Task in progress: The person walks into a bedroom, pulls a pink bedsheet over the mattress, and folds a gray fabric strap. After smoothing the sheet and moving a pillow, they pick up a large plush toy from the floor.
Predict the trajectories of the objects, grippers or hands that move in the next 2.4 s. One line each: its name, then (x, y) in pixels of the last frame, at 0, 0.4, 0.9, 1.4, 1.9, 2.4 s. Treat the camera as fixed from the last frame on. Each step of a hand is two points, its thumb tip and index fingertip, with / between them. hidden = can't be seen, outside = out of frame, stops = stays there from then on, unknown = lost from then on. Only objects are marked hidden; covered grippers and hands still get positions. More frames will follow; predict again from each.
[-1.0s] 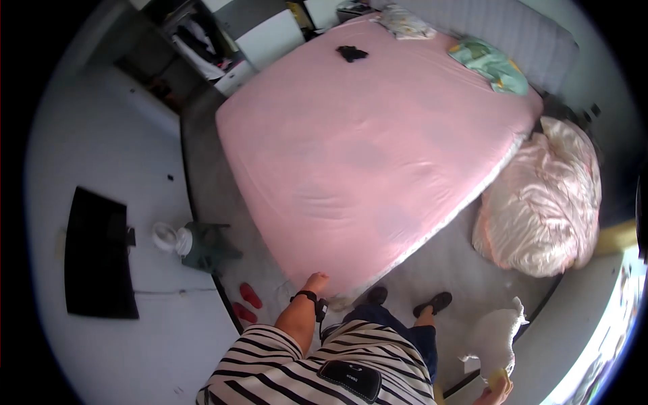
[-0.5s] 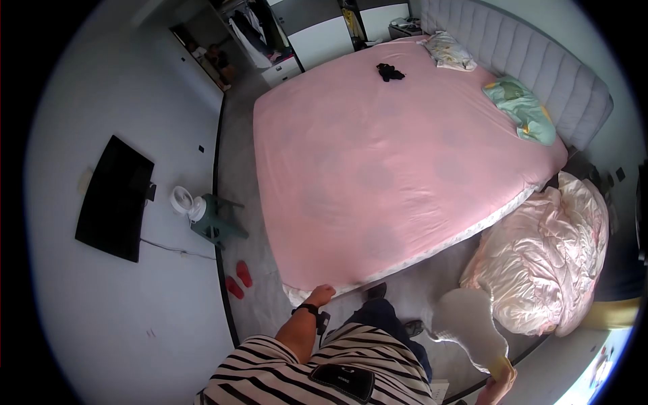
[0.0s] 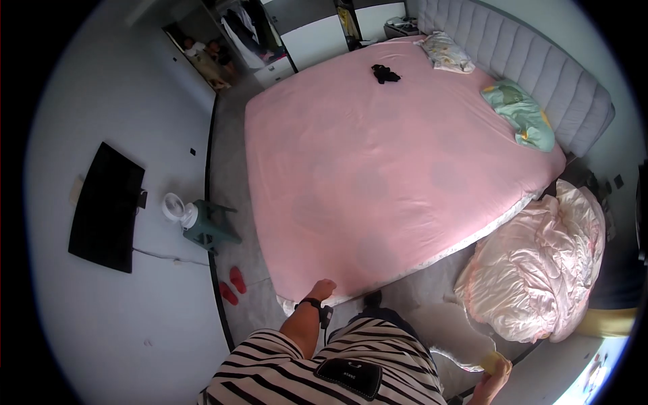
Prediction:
white plush goose: (453, 334) (476, 324) (504, 296) (453, 266) (477, 185) (541, 178)
left hand: (334, 285)/(335, 286) (334, 276)/(333, 276) (395, 278)/(400, 244) (428, 287)/(440, 266) (474, 210)/(464, 187) (541, 182)/(538, 163)
right hand: (502, 362)/(500, 359) (519, 361)/(518, 363) (550, 343)/(552, 341) (538, 292)/(544, 284) (499, 320)/(504, 315) (549, 285)/(569, 266)

